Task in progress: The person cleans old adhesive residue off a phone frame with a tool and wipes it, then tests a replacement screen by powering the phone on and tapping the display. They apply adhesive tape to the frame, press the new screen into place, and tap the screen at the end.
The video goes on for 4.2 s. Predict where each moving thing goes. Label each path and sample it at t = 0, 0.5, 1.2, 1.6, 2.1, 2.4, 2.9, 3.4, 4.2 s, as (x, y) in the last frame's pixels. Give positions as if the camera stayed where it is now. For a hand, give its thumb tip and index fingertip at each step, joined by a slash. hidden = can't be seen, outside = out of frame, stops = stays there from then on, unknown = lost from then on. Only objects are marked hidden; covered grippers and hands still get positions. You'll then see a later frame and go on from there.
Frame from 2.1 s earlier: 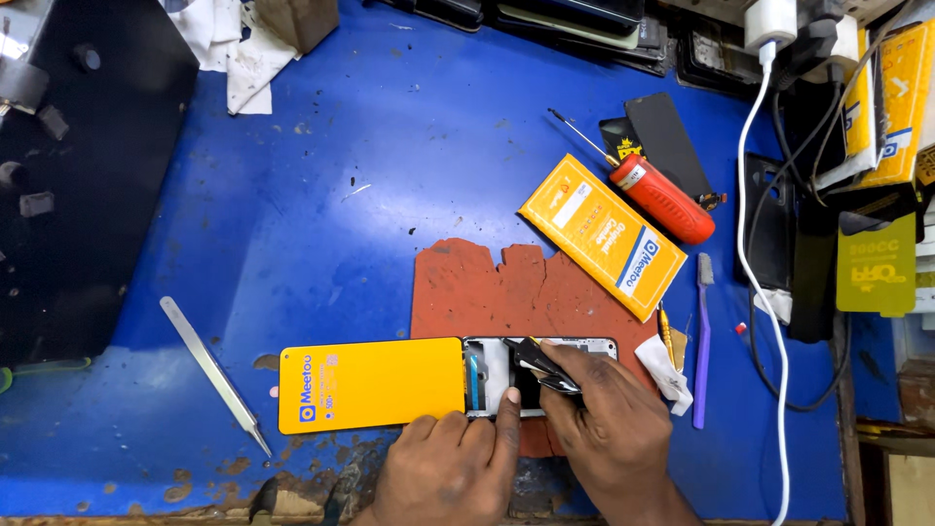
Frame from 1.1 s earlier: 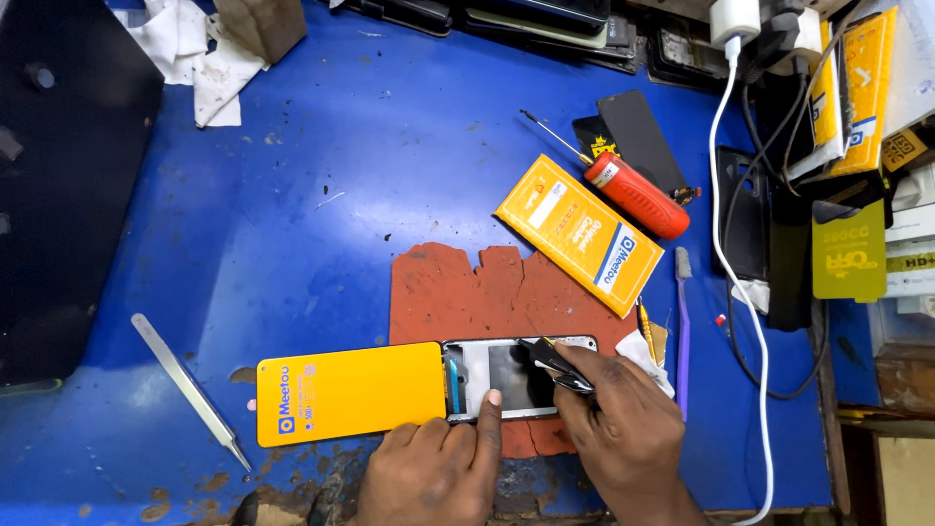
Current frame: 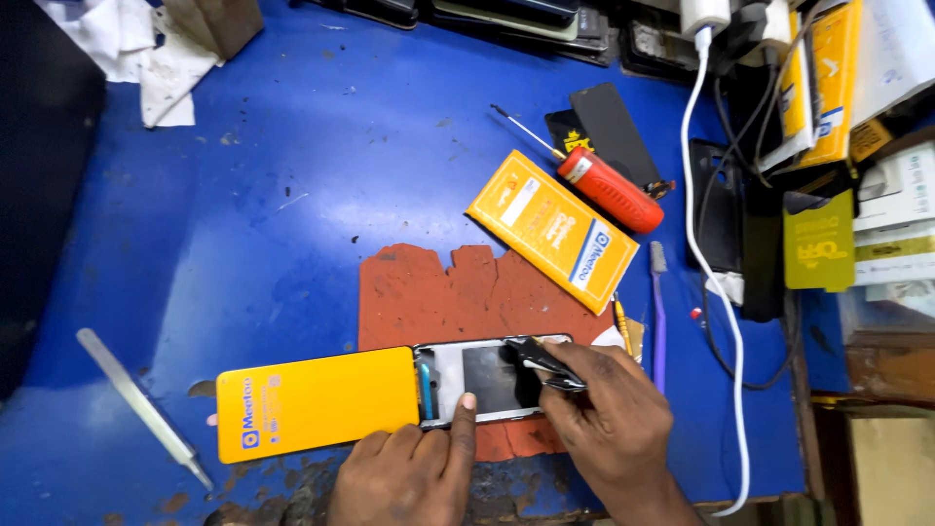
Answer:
black glue tube: (548, 365) (552, 368) (576, 371) (591, 373) (607, 376) (609, 380) (609, 393) (613, 408) (671, 393)
left hand: (440, 458)/(461, 400) (436, 461)/(458, 401) (430, 462)/(452, 406) (427, 466)/(449, 410) (424, 473)/(446, 412) (422, 474)/(446, 414) (426, 479)/(448, 418) (424, 478)/(448, 419) (308, 467)/(318, 405)
right hand: (550, 381)/(560, 341) (556, 384)/(564, 343) (580, 384)/(586, 348) (588, 382)/(603, 353) (606, 385)/(616, 354) (605, 395)/(619, 364) (610, 408)/(619, 375) (611, 423)/(625, 386) (640, 396)/(667, 368)

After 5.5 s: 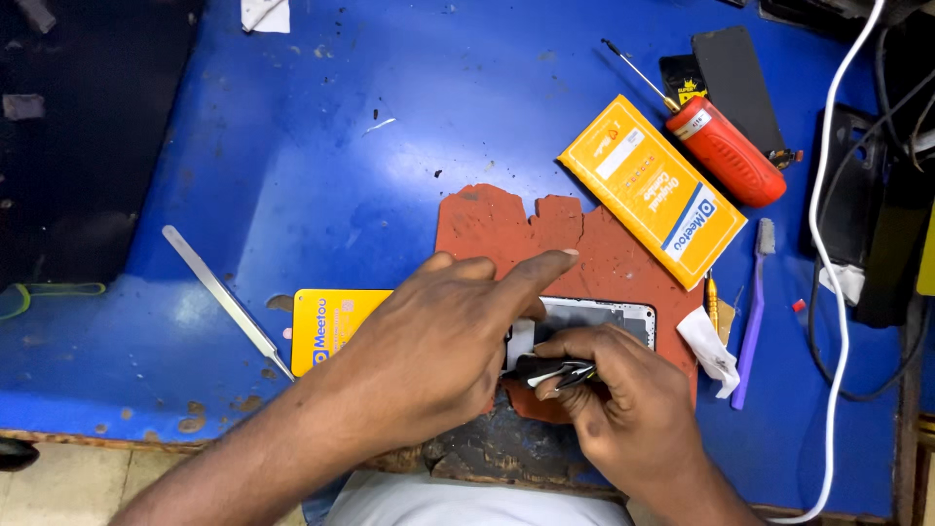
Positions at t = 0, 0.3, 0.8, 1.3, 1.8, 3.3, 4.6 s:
black glue tube: (555, 373) (555, 371) (558, 371) (574, 374) (586, 385) (604, 376) (661, 385)
left hand: (495, 336)/(558, 249) (502, 340)/(561, 262) (503, 339)/(558, 261) (502, 355)/(561, 273) (497, 359)/(561, 278) (494, 371)/(557, 287) (495, 375)/(552, 288)
right hand: (571, 381)/(554, 347) (567, 382)/(552, 350) (568, 384)/(553, 349) (610, 386)/(570, 350) (617, 395)/(584, 362) (627, 384)/(602, 351) (698, 397)/(661, 362)

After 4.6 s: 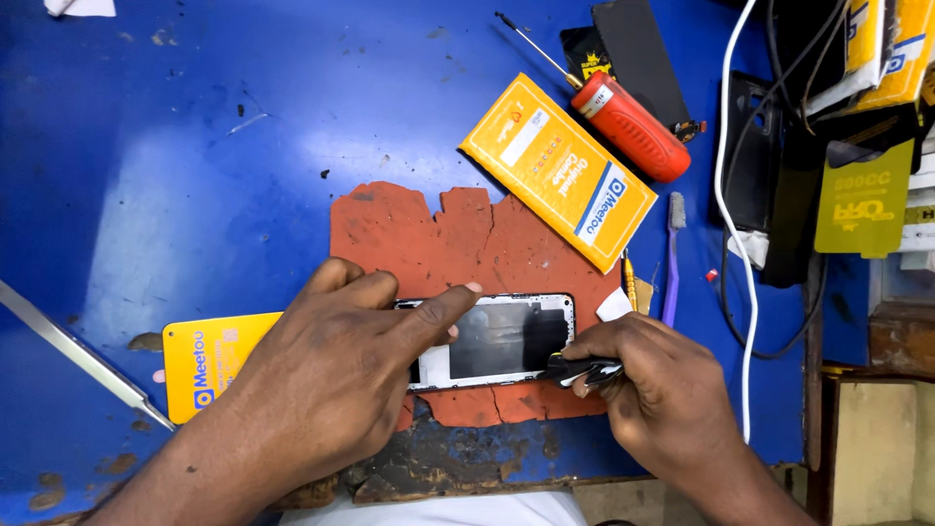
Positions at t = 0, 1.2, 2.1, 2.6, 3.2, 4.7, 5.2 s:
black glue tube: (584, 371) (622, 374) (623, 376) (627, 370) (632, 365) (641, 349) (636, 340)
left hand: (414, 386)/(464, 288) (407, 398)/(453, 296) (395, 384)/(450, 296) (391, 382)/(449, 298) (392, 388)/(449, 301) (396, 396)/(451, 301) (391, 400)/(454, 303)
right hand: (620, 378)/(581, 349) (654, 378)/(624, 353) (648, 378)/(624, 353) (651, 378)/(626, 351) (657, 369)/(632, 342) (660, 353)/(640, 327) (648, 341)/(634, 317)

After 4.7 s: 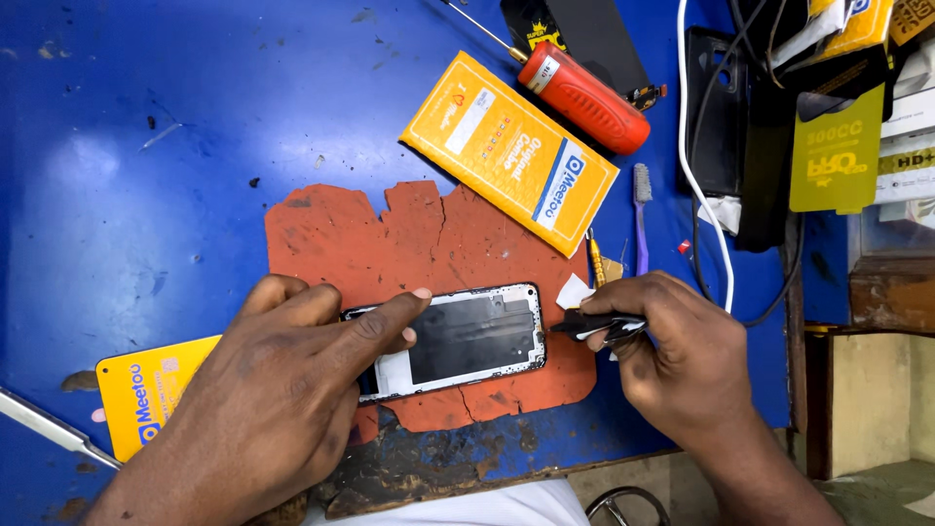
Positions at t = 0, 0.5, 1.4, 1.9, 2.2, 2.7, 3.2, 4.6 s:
black glue tube: (603, 324) (597, 316) (596, 327) (678, 269) (721, 307) (675, 346) (628, 364) (575, 309)
replacement phone screen with yellow backing: (206, 387) (206, 387) (206, 387) (206, 387) (206, 387) (242, 378) (232, 399) (198, 354)
metal tweezers: (31, 416) (31, 416) (31, 416) (31, 416) (31, 416) outside stops
left hand: (361, 396)/(407, 296) (357, 400)/(410, 298) (357, 400)/(410, 298) (364, 400)/(417, 302) (299, 383)/(332, 295) (200, 463)/(154, 329) (193, 478)/(126, 333) (369, 346)/(257, 156)
right hand: (623, 327)/(600, 303) (611, 316)/(592, 294) (597, 323)/(593, 305) (651, 285)/(678, 233) (708, 322)/(729, 295) (653, 370)/(670, 324) (606, 371)/(625, 335) (547, 321)/(571, 283)

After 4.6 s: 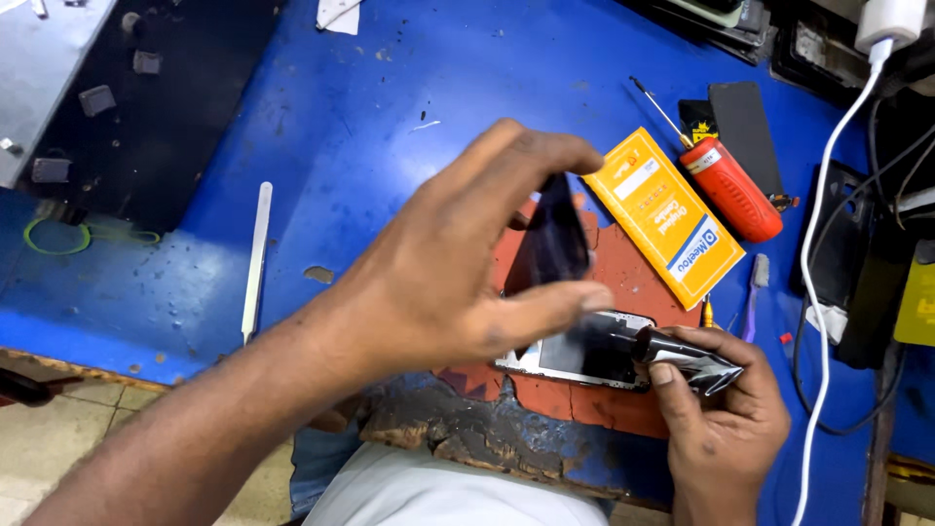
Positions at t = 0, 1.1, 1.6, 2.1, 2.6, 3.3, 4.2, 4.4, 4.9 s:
black glue tube: (687, 359) (663, 355) (590, 364) (549, 329) (546, 332) (545, 334) (542, 355) (542, 360) (540, 371)
replacement phone screen with yellow backing: (548, 256) (464, 251) (440, 241) (434, 237) (433, 236) (430, 238) stops
left hand: (604, 299)/(586, 158) (443, 229)/(418, 156) (385, 185)/(365, 190) (376, 174)/(357, 184) (375, 175)/(354, 182) (373, 180)/(354, 184) stops
right hand: (657, 363)/(687, 337) (640, 364)/(664, 334) (569, 361)/(598, 343) (531, 331)/(556, 308) (531, 336)/(553, 315) (530, 337)/(554, 320) (525, 355)/(550, 333) (528, 359)/(550, 337) (525, 369)/(549, 350)

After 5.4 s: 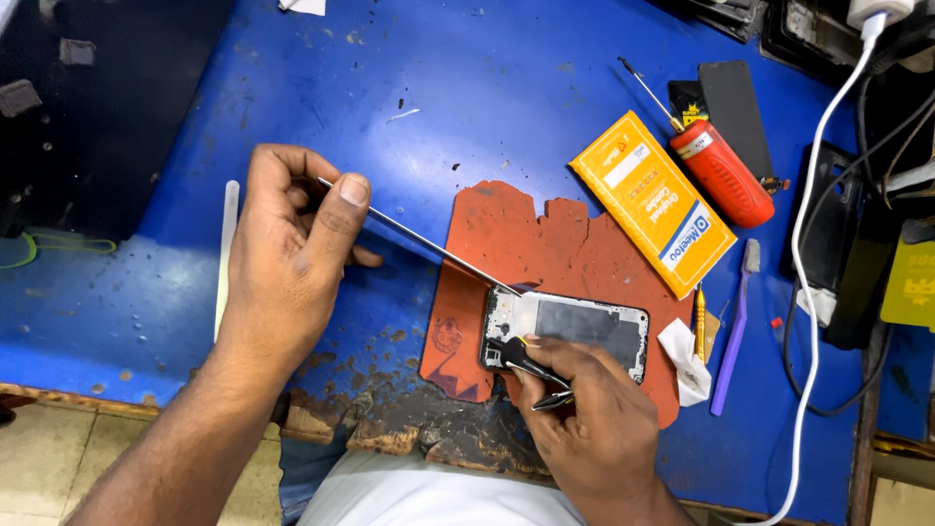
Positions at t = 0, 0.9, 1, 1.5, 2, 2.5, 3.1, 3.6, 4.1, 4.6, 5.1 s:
black glue tube: (538, 374) (537, 391) (537, 392) (541, 394) (551, 384) (653, 370) (791, 379) (789, 391) (803, 398) stops
replacement phone screen with yellow backing: (419, 237) (418, 239) (418, 239) (419, 240) (417, 243) (413, 246) (446, 288) (468, 319) (470, 324) (481, 338) (507, 327)
right hand: (519, 370)/(543, 351) (522, 388)/(543, 371) (522, 390)/(542, 372) (528, 392)/(541, 371) (539, 396)/(553, 364) (631, 378)/(646, 347) (770, 370)/(795, 360) (771, 376)/(807, 381) (567, 384)/(589, 336) (467, 397)/(524, 311) (484, 396)/(541, 289)

